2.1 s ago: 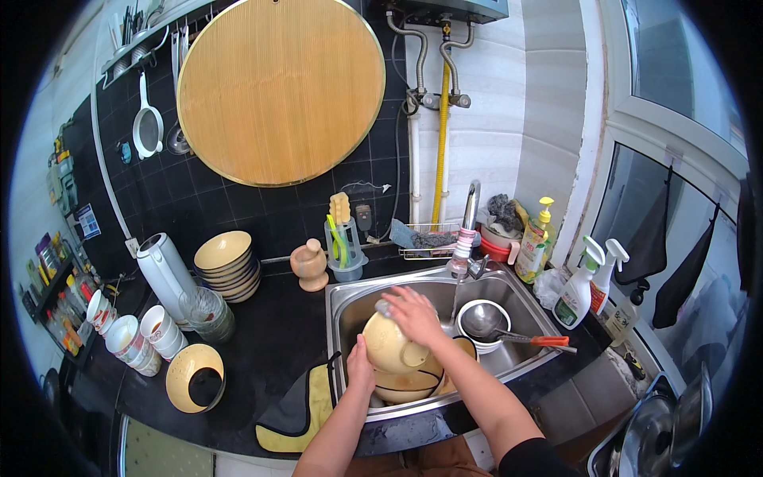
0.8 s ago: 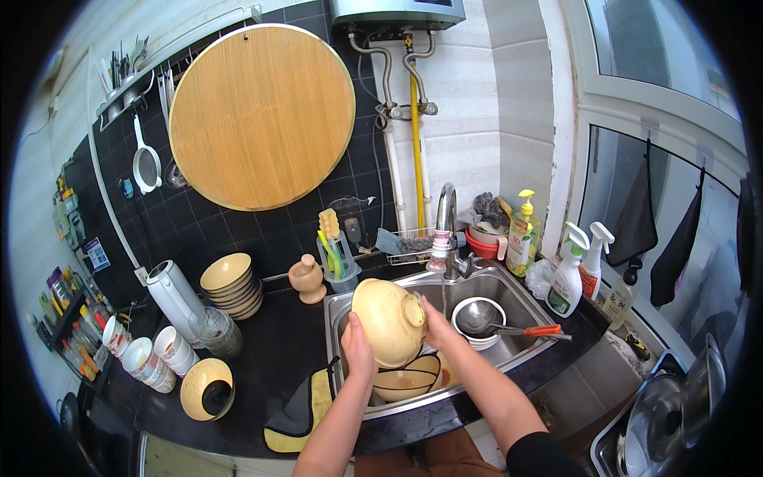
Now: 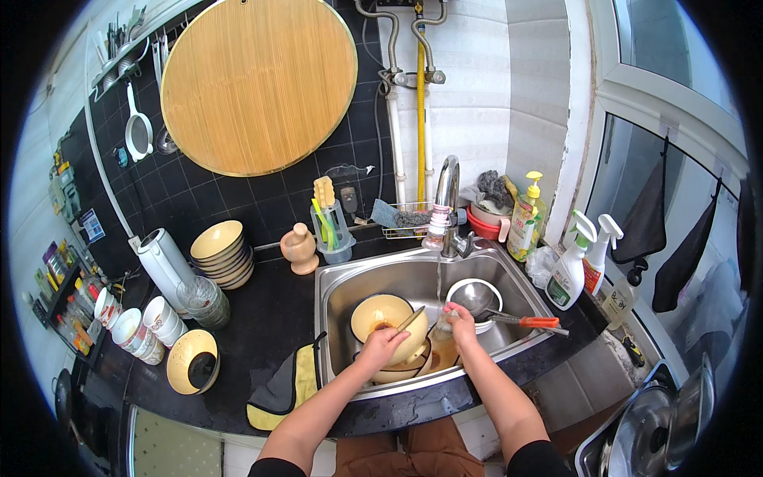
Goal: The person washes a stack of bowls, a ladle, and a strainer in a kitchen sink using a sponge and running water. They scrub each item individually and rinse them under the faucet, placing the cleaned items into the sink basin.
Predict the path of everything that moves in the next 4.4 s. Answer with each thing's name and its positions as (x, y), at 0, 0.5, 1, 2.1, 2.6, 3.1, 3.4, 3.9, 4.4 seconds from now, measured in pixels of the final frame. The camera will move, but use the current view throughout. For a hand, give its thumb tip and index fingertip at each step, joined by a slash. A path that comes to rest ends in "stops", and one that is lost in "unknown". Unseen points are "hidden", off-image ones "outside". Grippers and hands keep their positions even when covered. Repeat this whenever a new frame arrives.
cream bowl with blue rim: (405, 337) (400, 351) hidden (394, 352) (392, 353) (390, 361) stops
cream bowl with blue rim: (377, 317) (377, 317) hidden (383, 308) (388, 296) (385, 305) (402, 313) (405, 311) (386, 304)
gray dish sponge cloth: (445, 322) hidden hidden hidden hidden (398, 329) (381, 303) (373, 315) (401, 298)
left hand: (407, 335)/(398, 344) (408, 361)/(402, 363) (372, 353)/(370, 355) (359, 312)/(355, 311) (368, 301)/(366, 298) (367, 332)/(361, 322) (385, 342)/(389, 326) (389, 342)/(392, 326) (377, 339)/(366, 319)
right hand: (447, 320)/(447, 305) (423, 327)/(416, 320) (349, 308)/(342, 305) (431, 343)/(431, 335) (425, 339)/(436, 331) (406, 323)/(403, 322) (387, 307)/(385, 299) (381, 315)/(372, 307) (408, 312)/(405, 308)

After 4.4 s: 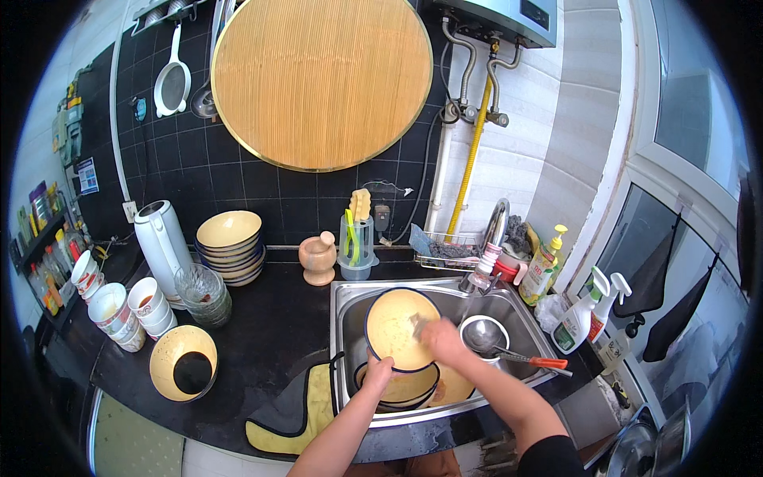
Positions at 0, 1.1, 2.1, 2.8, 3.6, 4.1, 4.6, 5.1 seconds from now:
cream bowl with blue rim: (407, 383) (407, 383) (407, 383) (407, 383) (407, 383) (407, 383) (402, 376) (392, 363)
cream bowl with blue rim: (403, 329) (415, 336) (399, 344) (388, 337) (410, 353) (403, 377) (400, 364) (386, 354)
stack of cream bowls: (398, 397) (398, 397) (398, 397) (398, 397) (398, 397) (398, 397) (401, 386) (395, 372)
gray dish sponge cloth: (421, 326) (414, 362) (391, 311) (402, 313) (414, 314) (456, 338) (470, 348) (459, 382)
left hand: (391, 363)/(381, 341) (377, 337)/(397, 347) (361, 335)/(374, 337) (347, 339)/(363, 334) (408, 348)/(410, 351) (428, 394)/(407, 393) (410, 400)/(409, 385) (396, 389)/(395, 374)
right hand: (426, 340)/(423, 336) (402, 365)/(420, 358) (386, 330)/(386, 324) (420, 334)/(426, 324) (425, 322)/(420, 316) (477, 332)/(470, 328) (484, 334)/(478, 331) (464, 366)/(470, 360)

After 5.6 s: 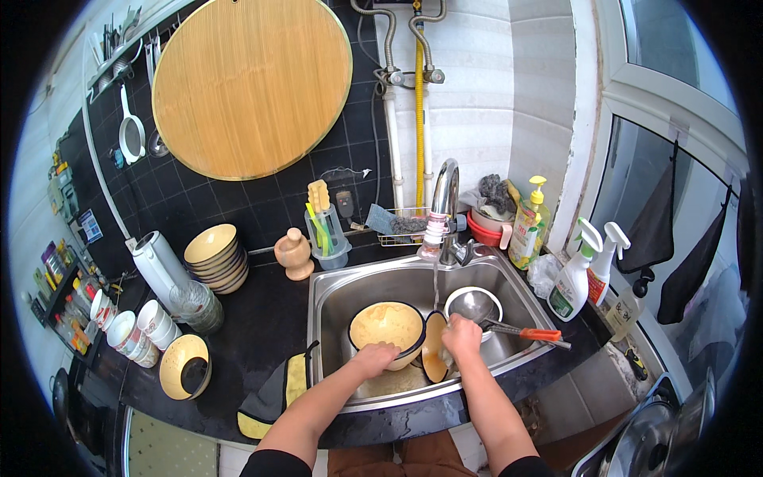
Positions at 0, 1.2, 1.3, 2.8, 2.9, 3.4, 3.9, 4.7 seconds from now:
cream bowl with blue rim: (387, 332) (377, 348) (377, 348) (375, 347) (375, 349) (383, 345) (380, 349) hidden
cream bowl with blue rim: (436, 347) (409, 319) (408, 325) (403, 346) (404, 347) (413, 313) (407, 319) (402, 340)
stack of cream bowls: (391, 353) (392, 360) (392, 362) (391, 374) (392, 375) (394, 369) stops
gray dish sponge cloth: (449, 361) (436, 342) (435, 344) (438, 365) (437, 366) (436, 352) (434, 354) (434, 367)
left hand: (386, 363)/(393, 355) (385, 376)/(391, 373) (384, 377)/(389, 375) (363, 346)/(356, 343) (362, 344)/(356, 344) (359, 351)/(357, 352) (366, 354)/(363, 352) (369, 361)/(373, 367)
right hand: (449, 329)/(451, 327) (449, 318)/(450, 319) (446, 320)/(446, 320) (438, 340)/(441, 344) (438, 340)/(441, 344) (439, 334)/(441, 337) (437, 334)/(436, 337) (427, 347)/(440, 348)

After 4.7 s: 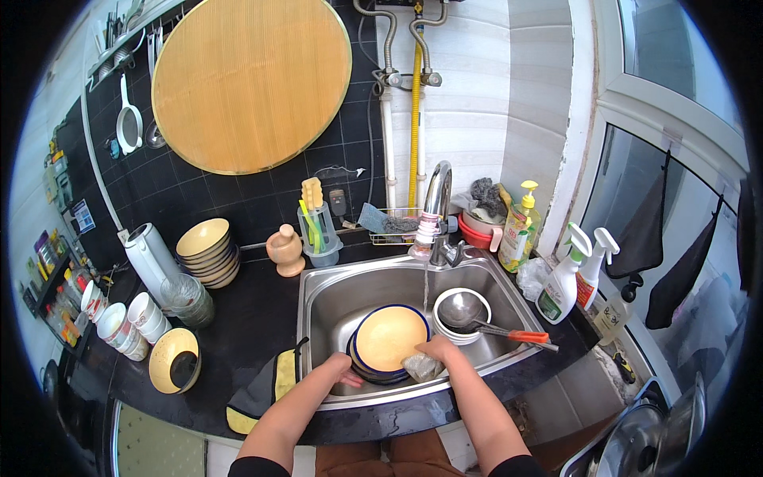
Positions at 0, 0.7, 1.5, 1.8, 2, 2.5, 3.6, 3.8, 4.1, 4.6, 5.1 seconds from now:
gray dish sponge cloth: (422, 366) (454, 349) (488, 329) (503, 343) (501, 343) hidden (513, 345) (486, 354) (447, 357) (451, 317) (467, 318)
steel ladle: (461, 311) (461, 311) (461, 311) (462, 312) (460, 312) (464, 308) (438, 288) (413, 293) (375, 279) (367, 288) (417, 302)
left hand: (358, 358)/(361, 365) (360, 355)/(347, 338) (405, 311)/(404, 308) (434, 278)/(438, 283) (431, 266)/(440, 275) (432, 303)/(434, 307) (417, 332)/(420, 336) (446, 320)/(449, 328) (420, 312)/(416, 310) (369, 332)/(372, 329) (388, 336)/(390, 350)
right hand: (415, 347)/(429, 348) (408, 345)/(431, 349) (489, 311)/(492, 307) (500, 328)/(505, 321) (501, 336)/(505, 334) (509, 305)/(509, 306) (493, 320)/(492, 322) (466, 328)/(464, 332) (447, 311)/(444, 317) (466, 278)/(465, 281) (479, 297)/(485, 297)

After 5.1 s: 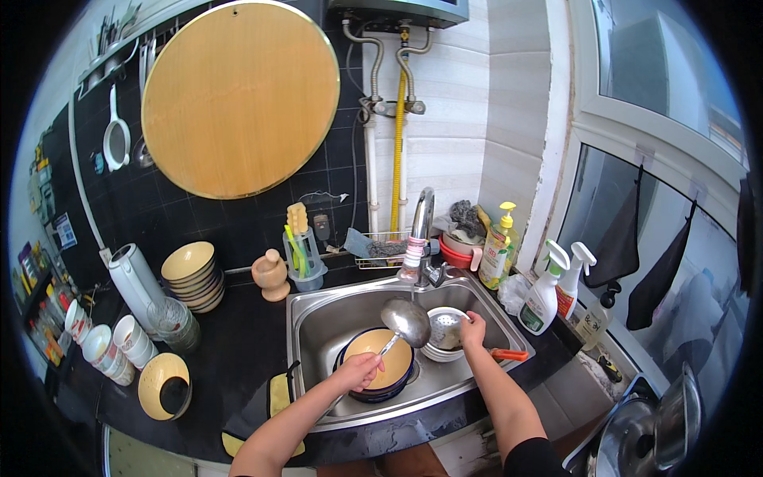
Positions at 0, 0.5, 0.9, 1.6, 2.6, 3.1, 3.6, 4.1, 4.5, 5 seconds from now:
steel ladle: (405, 322) (405, 325) (400, 319) (396, 311) (394, 300) (400, 310) (405, 310) (412, 317) (395, 330) (399, 325)
left hand: (379, 356)/(382, 369) (382, 359)/(377, 370) (384, 351)/(378, 360) (381, 348)/(375, 355) (375, 341)/(372, 352) (377, 349)/(374, 359) (383, 352)/(375, 356) (377, 350)/(370, 347) (349, 344)/(359, 334) (357, 346)/(367, 333)
right hand: (464, 315)/(469, 314) (403, 299)/(407, 299) (389, 297)/(391, 296) (382, 304)/(390, 292) (398, 311)/(414, 299) (429, 304)/(415, 305) (400, 312)/(421, 298) (429, 301)/(418, 307) (407, 319)/(401, 313) (415, 310)/(415, 320)

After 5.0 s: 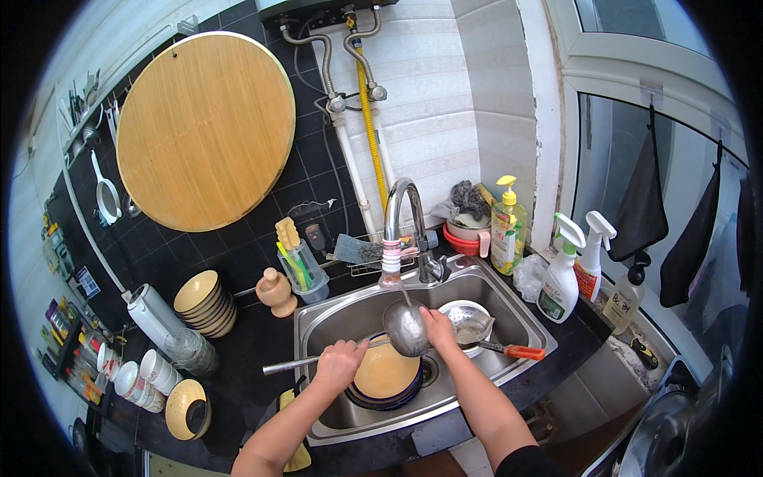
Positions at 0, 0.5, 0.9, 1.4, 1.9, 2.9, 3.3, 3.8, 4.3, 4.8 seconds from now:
steel ladle: (405, 328) (400, 317) (417, 309) (450, 292) (511, 275) (529, 304) (442, 321) (410, 335) (409, 339) (430, 347)
left hand: (356, 357)/(366, 343) (353, 354)/(360, 340) (377, 345)/(379, 337) (426, 309)/(425, 313) (381, 306)/(387, 310) (407, 299)/(425, 303) (425, 318)/(430, 317) (390, 336)/(394, 330) (389, 338)/(393, 331) (415, 343)/(421, 339)
right hand: (420, 310)/(424, 320) (414, 319)/(417, 317) (431, 320)/(430, 307) (463, 313)/(465, 289) (520, 296)/(519, 277) (533, 328)/(534, 311) (449, 340)/(446, 340) (424, 325)/(424, 329) (427, 328)/(424, 330) (415, 324)/(430, 324)

